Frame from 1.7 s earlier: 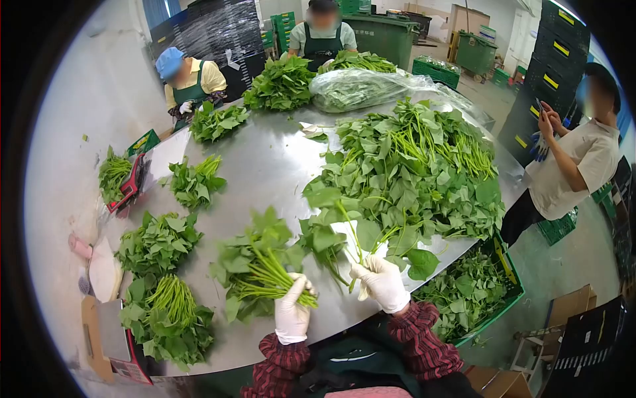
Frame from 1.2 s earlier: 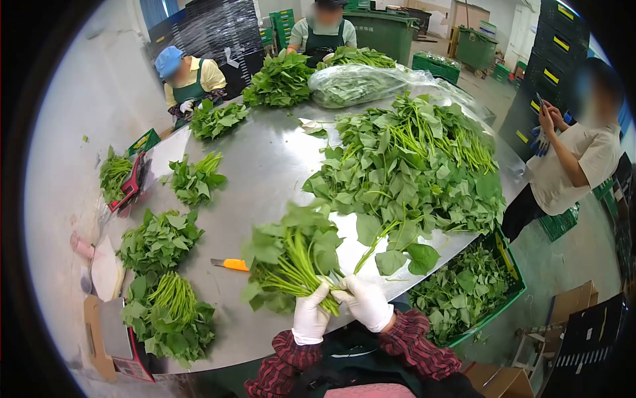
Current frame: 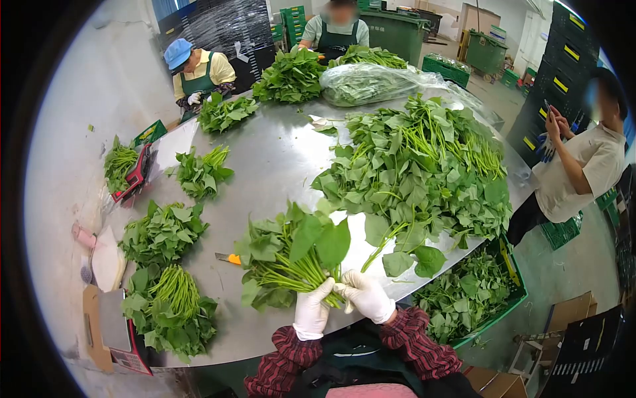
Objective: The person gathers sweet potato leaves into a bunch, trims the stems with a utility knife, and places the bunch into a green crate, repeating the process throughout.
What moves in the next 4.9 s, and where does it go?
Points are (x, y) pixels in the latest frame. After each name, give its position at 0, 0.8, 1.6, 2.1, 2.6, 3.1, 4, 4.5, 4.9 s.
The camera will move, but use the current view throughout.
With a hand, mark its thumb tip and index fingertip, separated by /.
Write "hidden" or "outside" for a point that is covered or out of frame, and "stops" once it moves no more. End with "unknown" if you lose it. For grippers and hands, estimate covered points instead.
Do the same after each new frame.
large bunch of sweet potato leaves: (295, 259) (299, 259) (311, 258) (304, 259) (305, 260) (292, 253) (284, 251) (288, 254) (286, 242)
left hand: (330, 281)/(322, 269) (333, 290)/(329, 277) (348, 295)/(345, 276) (340, 289)/(337, 278) (349, 293)/(345, 279) (334, 282)/(332, 268) (336, 287)/(333, 279) (300, 275)/(296, 269) (241, 258)/(237, 250)
right hand: (335, 286)/(338, 288) (376, 264)/(375, 273) (360, 277)/(361, 282) (350, 310)/(357, 313) (353, 298)/(361, 294) (407, 275)/(406, 276) (396, 271)/(392, 283) (406, 284)/(406, 294) (396, 293)/(393, 299)

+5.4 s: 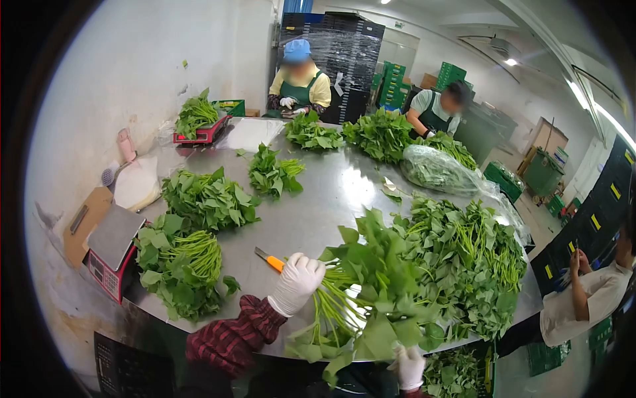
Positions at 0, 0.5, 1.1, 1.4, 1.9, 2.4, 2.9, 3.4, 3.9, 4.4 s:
large bunch of sweet potato leaves: (363, 294) (349, 349) (353, 355) (347, 267) (356, 311) (376, 312) (325, 270) (343, 290) (352, 286) (363, 285)
left hand: (314, 275)/(316, 266) (340, 303)/(346, 295) (343, 313)/(367, 308) (353, 315)/(365, 310) (369, 350)/(377, 347) (361, 361)/(360, 360) (351, 300)/(356, 296) (368, 329)/(375, 317) (359, 324)/(364, 315) (329, 301)/(328, 297)
right hand: (401, 346)/(395, 353) (384, 311)/(387, 306) (383, 301)/(380, 298) (390, 310)/(376, 306) (386, 360)/(377, 358) outside (413, 349)/(425, 341) (343, 340)/(367, 318) (357, 321)/(361, 311) (363, 325)/(364, 316)

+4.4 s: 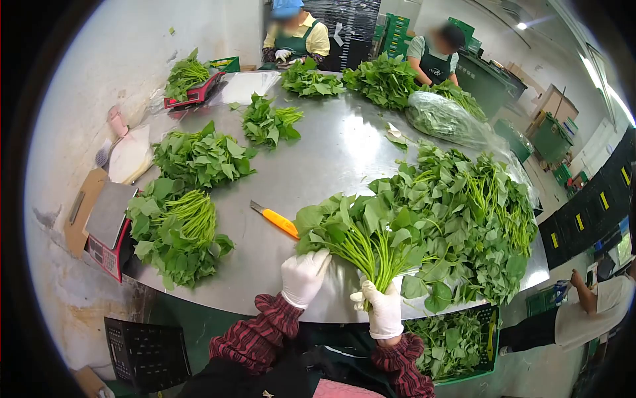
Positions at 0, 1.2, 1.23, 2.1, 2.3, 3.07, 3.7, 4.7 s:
large bunch of sweet potato leaves: (366, 239) (255, 284) (254, 283) (251, 277) (286, 288) (430, 360) (421, 350) (403, 288)
orange utility knife: (278, 221) (278, 221) (278, 221) (283, 221) (349, 233) (437, 343) (440, 349) (437, 362)
left hand: (327, 257)/(326, 252) (299, 310)/(306, 270) (295, 307)/(300, 271) (256, 257)/(258, 252) (297, 261)/(298, 256) (449, 345)/(447, 345) (442, 344)/(442, 336) (380, 229)/(384, 231)
right hand: (365, 284)/(366, 274) (301, 305)/(309, 292) (299, 301)/(308, 287) (285, 230)/(296, 227) (341, 244)/(342, 234) (441, 342)/(443, 345) (442, 345)/(443, 349) (435, 359)/(436, 367)

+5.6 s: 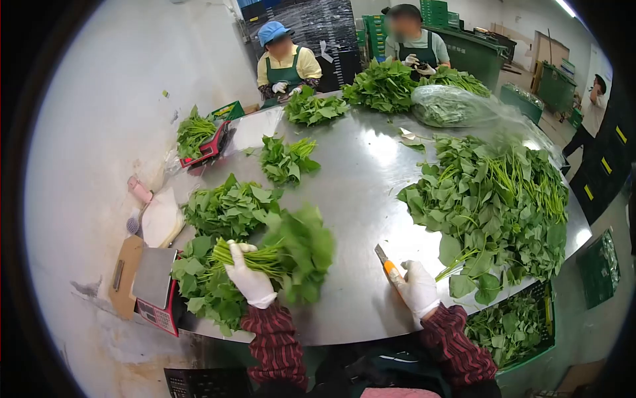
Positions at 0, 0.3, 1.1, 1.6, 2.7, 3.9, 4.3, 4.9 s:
large bunch of sweet potato leaves: (283, 255) (318, 266) (324, 266) (338, 296) (288, 150) (297, 156) stops
orange utility knife: (390, 269) (391, 267) (396, 275) (396, 275) (396, 275) (396, 275) (396, 275) (370, 260)
small bunch of sweet potato sprigs: (455, 264) (455, 264) (455, 264) (455, 264) (455, 264) (455, 264) (455, 264) (496, 282)
left hand: (233, 246)/(239, 241) (357, 285)/(365, 274) (351, 298)/(365, 285) (351, 306)/(369, 288) (305, 153)/(302, 137) (332, 308)/(327, 290) (348, 313)/(349, 311) (392, 287)/(397, 279)
right hand: (392, 274)/(406, 269) (370, 301)/(391, 277) (356, 307)/(373, 306) (381, 299)/(384, 309) (415, 324)/(414, 334) (416, 302)/(420, 301) (431, 282)/(436, 293) (502, 316)/(491, 319)

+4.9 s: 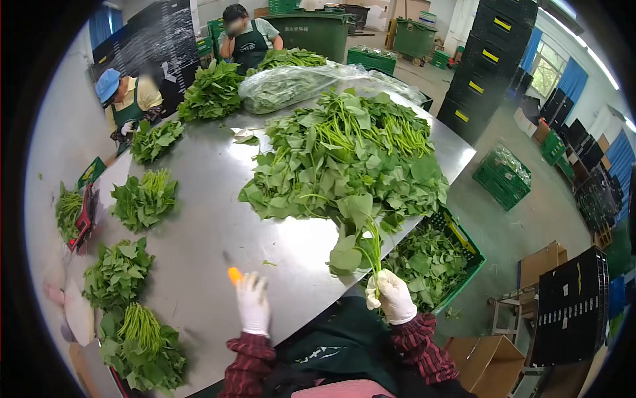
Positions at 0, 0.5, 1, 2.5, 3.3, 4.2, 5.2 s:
orange utility knife: (234, 273) (165, 302) stops
small bunch of sweet potato sprigs: (363, 244) (294, 247) (255, 271) (269, 259) (214, 253) (168, 269) (199, 263)
loose handful of sweet potato leaves: hidden hidden (407, 139) (390, 117) (427, 82) (241, 234) (241, 234)
left hand: (262, 290)/(263, 281) (321, 291)/(324, 290) (295, 288)/(307, 291) (304, 291)/(304, 290) (242, 271)/(241, 268) (195, 298)/(197, 302) (230, 282)/(238, 275)
right hand: (381, 277)/(373, 283) (317, 309)/(328, 306) (409, 261)/(396, 270) (402, 132)/(409, 137) (453, 111)/(447, 109) (318, 243)/(326, 240) (296, 233)/(294, 242)

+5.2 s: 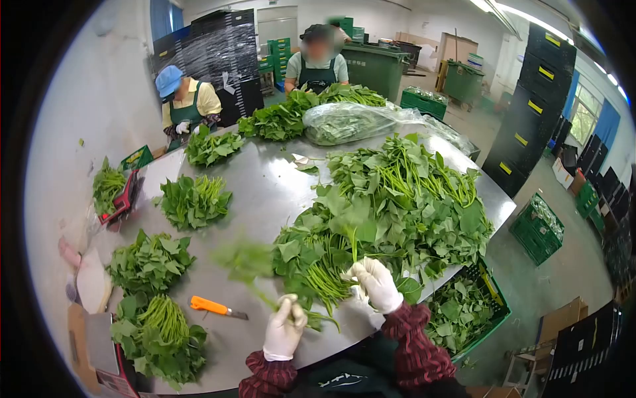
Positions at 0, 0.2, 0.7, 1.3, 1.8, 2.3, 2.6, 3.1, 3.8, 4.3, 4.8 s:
small bunch of sweet potato sprigs: (253, 277) (276, 263) (246, 272) (202, 298) (246, 292) (296, 282) (289, 289) (220, 284) (227, 292) (220, 279) (306, 275)
left hand: (285, 300)/(294, 296) (313, 292)/(321, 288) (277, 296)/(288, 295) (239, 315)/(244, 308) (297, 316)/(300, 309) (329, 326)/(329, 321) (331, 322)/(333, 321) (259, 309)/(257, 302) (265, 314)/(261, 299) (270, 312)/(267, 309) (330, 321)/(331, 324)
right hand: (357, 267)/(352, 274) (352, 295)/(344, 301) (412, 273)/(409, 273) (326, 308)/(334, 316) (326, 328)/(331, 323) (330, 326)/(343, 330) (353, 319)/(352, 313) (435, 287)/(442, 292) (348, 273)/(347, 287) (354, 290)/(343, 289) (329, 312)/(327, 316)

